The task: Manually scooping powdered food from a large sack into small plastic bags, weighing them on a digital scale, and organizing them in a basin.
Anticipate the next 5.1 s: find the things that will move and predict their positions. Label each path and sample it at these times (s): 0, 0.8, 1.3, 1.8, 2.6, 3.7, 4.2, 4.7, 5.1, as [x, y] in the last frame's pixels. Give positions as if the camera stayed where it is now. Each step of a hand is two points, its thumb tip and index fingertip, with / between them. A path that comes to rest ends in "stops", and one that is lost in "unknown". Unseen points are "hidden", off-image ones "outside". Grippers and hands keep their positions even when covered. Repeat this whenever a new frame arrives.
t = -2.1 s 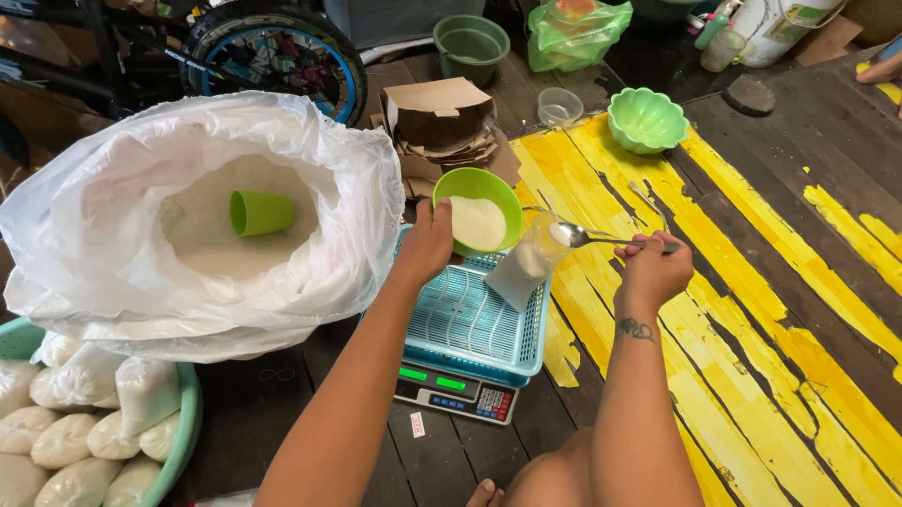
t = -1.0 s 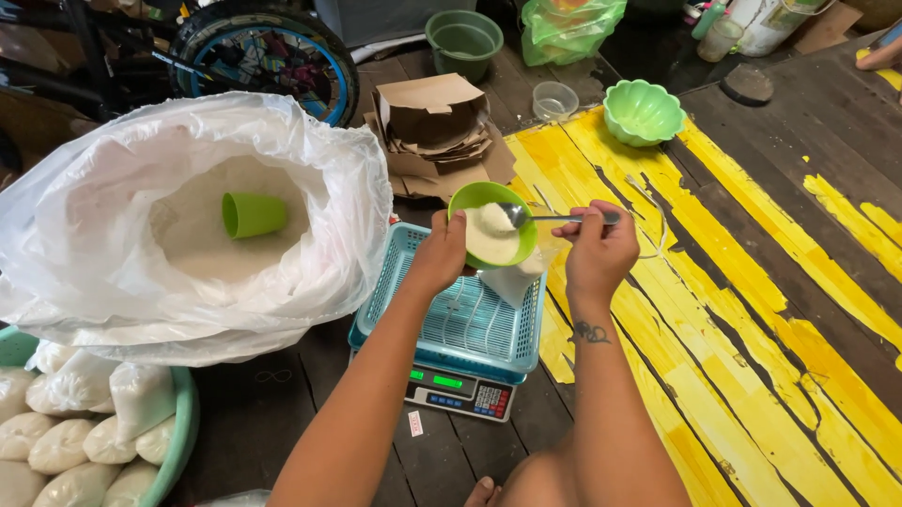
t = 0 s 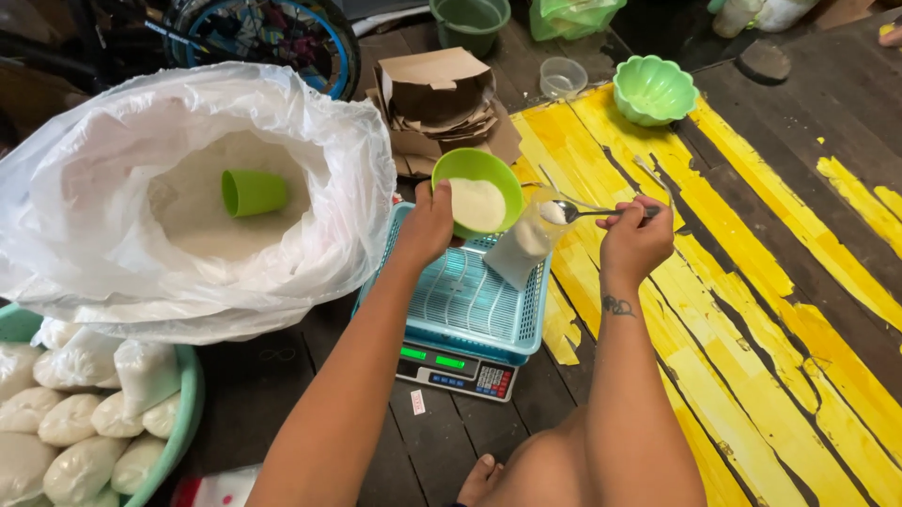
small lime green bowl: [478, 193] [478, 189] [482, 191] [481, 194] [479, 192] [475, 194] [480, 202] [485, 204] [501, 207]
metal spoon: [589, 213] [594, 212] [599, 211] [594, 209] [597, 210] [594, 207] [587, 191] [534, 202] [559, 199]
left hand: [442, 176]/[440, 185] [444, 171]/[440, 183] [451, 174]/[448, 186] [443, 177]/[443, 187] [440, 175]/[438, 185] [441, 176]/[437, 186] [441, 186]/[443, 195] [448, 186]/[451, 198] [468, 189]/[464, 200]
right hand: [638, 209]/[634, 202] [648, 210]/[648, 204] [656, 210]/[655, 205] [648, 208]/[646, 202] [655, 212]/[654, 207] [645, 206]/[644, 199] [644, 194]/[653, 185] [576, 192]/[572, 184] [613, 194]/[613, 185]

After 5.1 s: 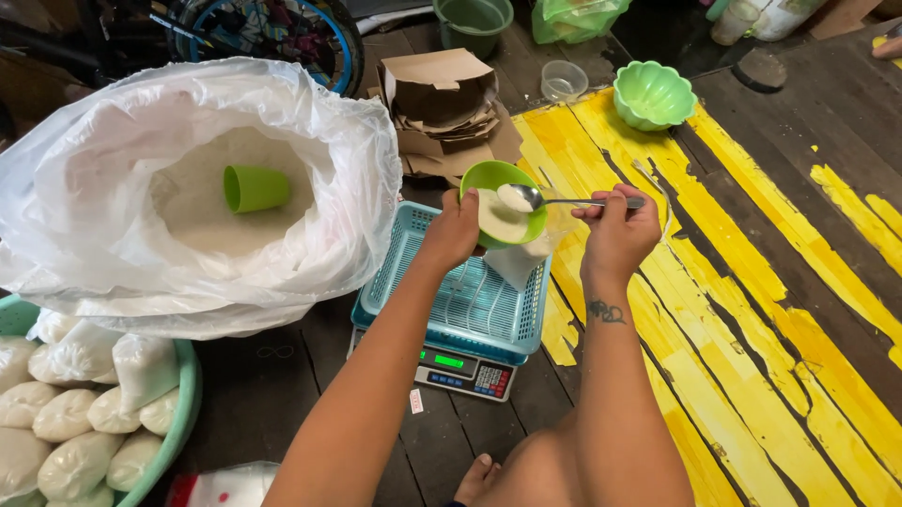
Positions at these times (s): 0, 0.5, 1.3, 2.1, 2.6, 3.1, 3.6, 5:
small lime green bowl: [503, 206] [490, 199] [480, 182] [476, 242] [359, 370] [317, 381] [300, 361] [225, 370]
metal spoon: [558, 200] [602, 205] [595, 213] [517, 236] [364, 358] [328, 366] [252, 356] [252, 356]
small clear bag of powder: [524, 258] [524, 258] [524, 258] [524, 258] [524, 258] [524, 258] [524, 258] [475, 276]
left hand: [471, 187]/[466, 199] [457, 182]/[451, 194] [450, 167]/[445, 180] [444, 229]/[436, 233] [311, 384]/[329, 371] [269, 405]/[275, 384] [318, 392]/[270, 366] [227, 419]/[224, 380]
right hand: [614, 195]/[614, 185] [657, 206]/[660, 198] [648, 208]/[647, 201] [567, 219]/[566, 212] [397, 343]/[394, 348] [359, 360]/[362, 380] [455, 281]/[455, 271] [506, 271]/[495, 262]

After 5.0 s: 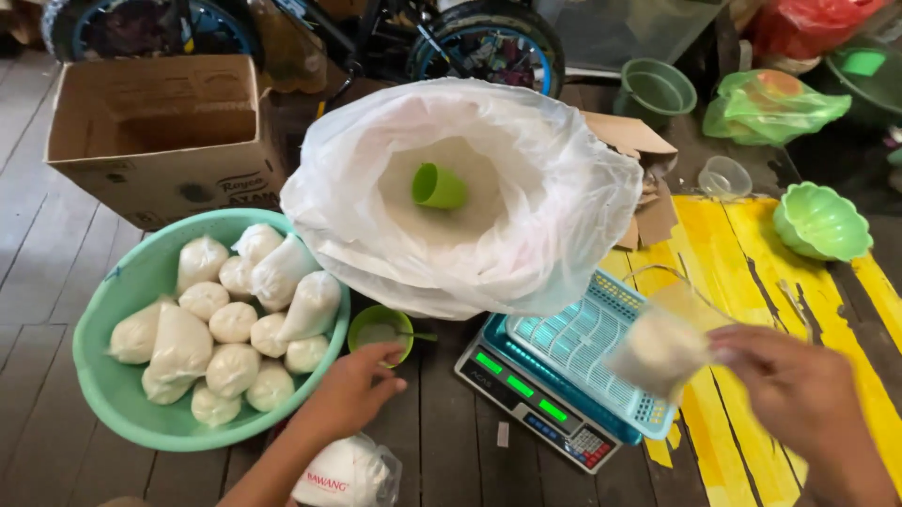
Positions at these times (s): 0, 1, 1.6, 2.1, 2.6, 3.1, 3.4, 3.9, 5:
small clear bag of powder: [665, 345] [432, 411] [431, 412] [425, 407] [424, 404] [423, 398] [425, 405] [424, 402] [426, 409]
left hand: [401, 384]/[402, 349] [409, 428]/[404, 424] [406, 420]/[404, 418] [402, 418]/[397, 422] [404, 428]/[395, 409] [406, 403]/[398, 407] [410, 412]/[405, 406] [410, 399]/[400, 399] [386, 403]/[397, 401]
right hand: [722, 355]/[712, 342] [470, 417]/[455, 407] [477, 425]/[460, 415] [456, 411]/[448, 409] [449, 413]/[447, 406] [441, 411]/[438, 406] [445, 410]/[444, 403] [442, 404]/[447, 402] [454, 398]/[452, 390]

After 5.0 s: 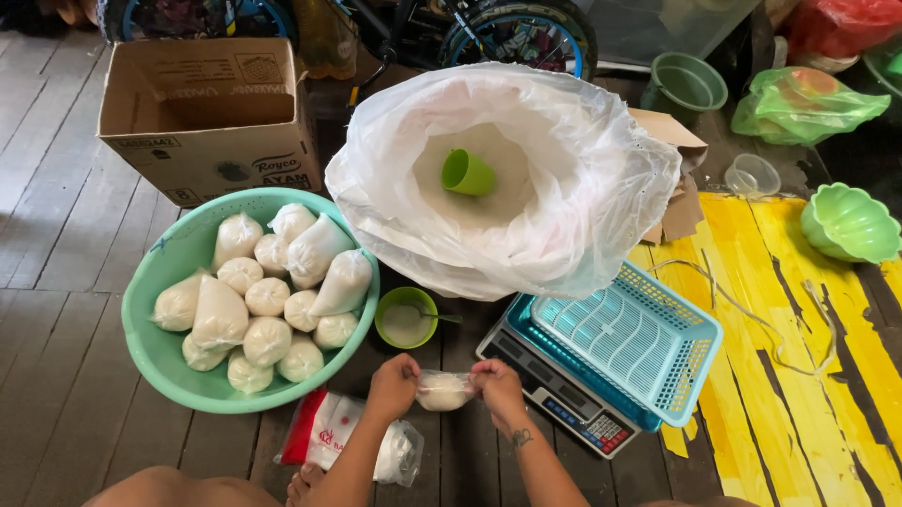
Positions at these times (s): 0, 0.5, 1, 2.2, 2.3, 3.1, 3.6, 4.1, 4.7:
left hand: [407, 381]/[417, 380] [411, 370]/[426, 373] [416, 375]/[425, 373] [420, 379]/[421, 385] [414, 378]/[424, 372] [409, 385]/[421, 381] [424, 385]/[423, 386] [430, 391]/[428, 377] [425, 381]/[432, 387]
right hand: [473, 380]/[471, 371] [473, 377]/[469, 369] [493, 394]/[461, 377] [471, 394]/[458, 386] [470, 391]/[457, 386] [471, 397]/[467, 385] [460, 390]/[459, 385] [456, 389]/[455, 382] [463, 387]/[459, 392]

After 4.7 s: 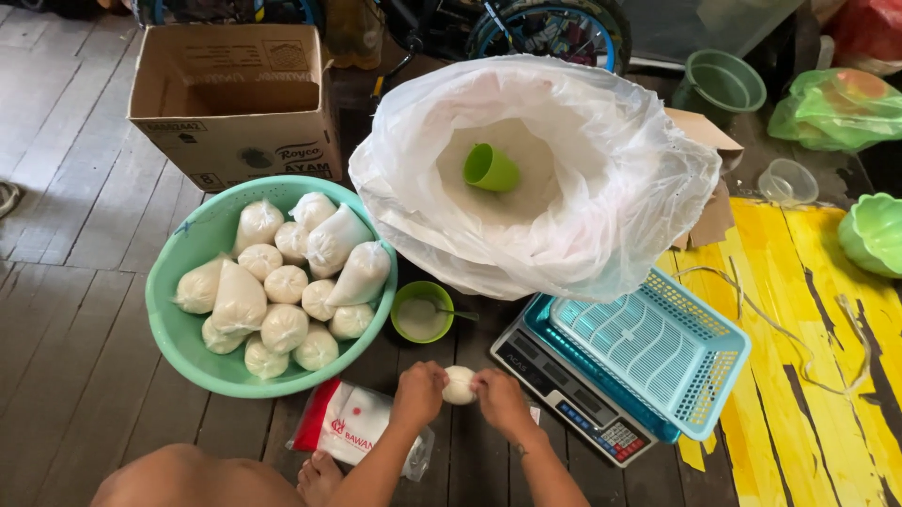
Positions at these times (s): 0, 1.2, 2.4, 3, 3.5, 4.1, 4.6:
left hand: [439, 376]/[445, 383] [447, 367]/[445, 374] [439, 375]/[435, 385] [440, 380]/[441, 376] [446, 368]/[442, 379] [464, 376]/[459, 392] [468, 379]/[459, 391]
right hand: [476, 384]/[472, 390] [477, 389]/[474, 373] [478, 384]/[483, 390] [480, 388]/[475, 383] [485, 413]/[479, 414] [465, 394]/[463, 397] [469, 384]/[476, 392]

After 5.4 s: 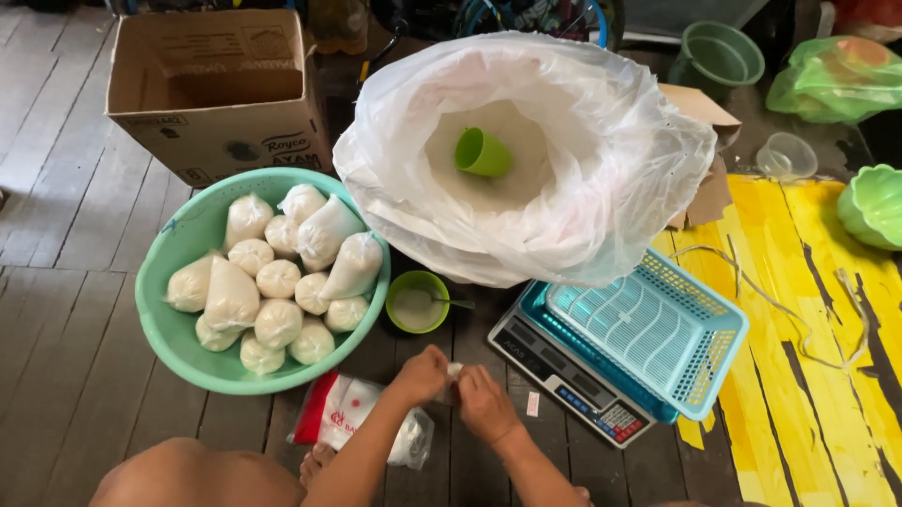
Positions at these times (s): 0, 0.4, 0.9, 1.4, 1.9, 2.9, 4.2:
left hand: [441, 365]/[444, 369] [439, 370]/[446, 359] [433, 372]/[446, 376] [420, 361]/[434, 361] [427, 370]/[440, 377] [452, 368]/[452, 383] [448, 372]/[455, 376]
right hand: [466, 379]/[464, 392] [452, 383]/[453, 388] [457, 386]/[459, 394] [458, 387]/[460, 395] [467, 380]/[458, 379] [479, 399]/[466, 399] [463, 374]/[460, 374]

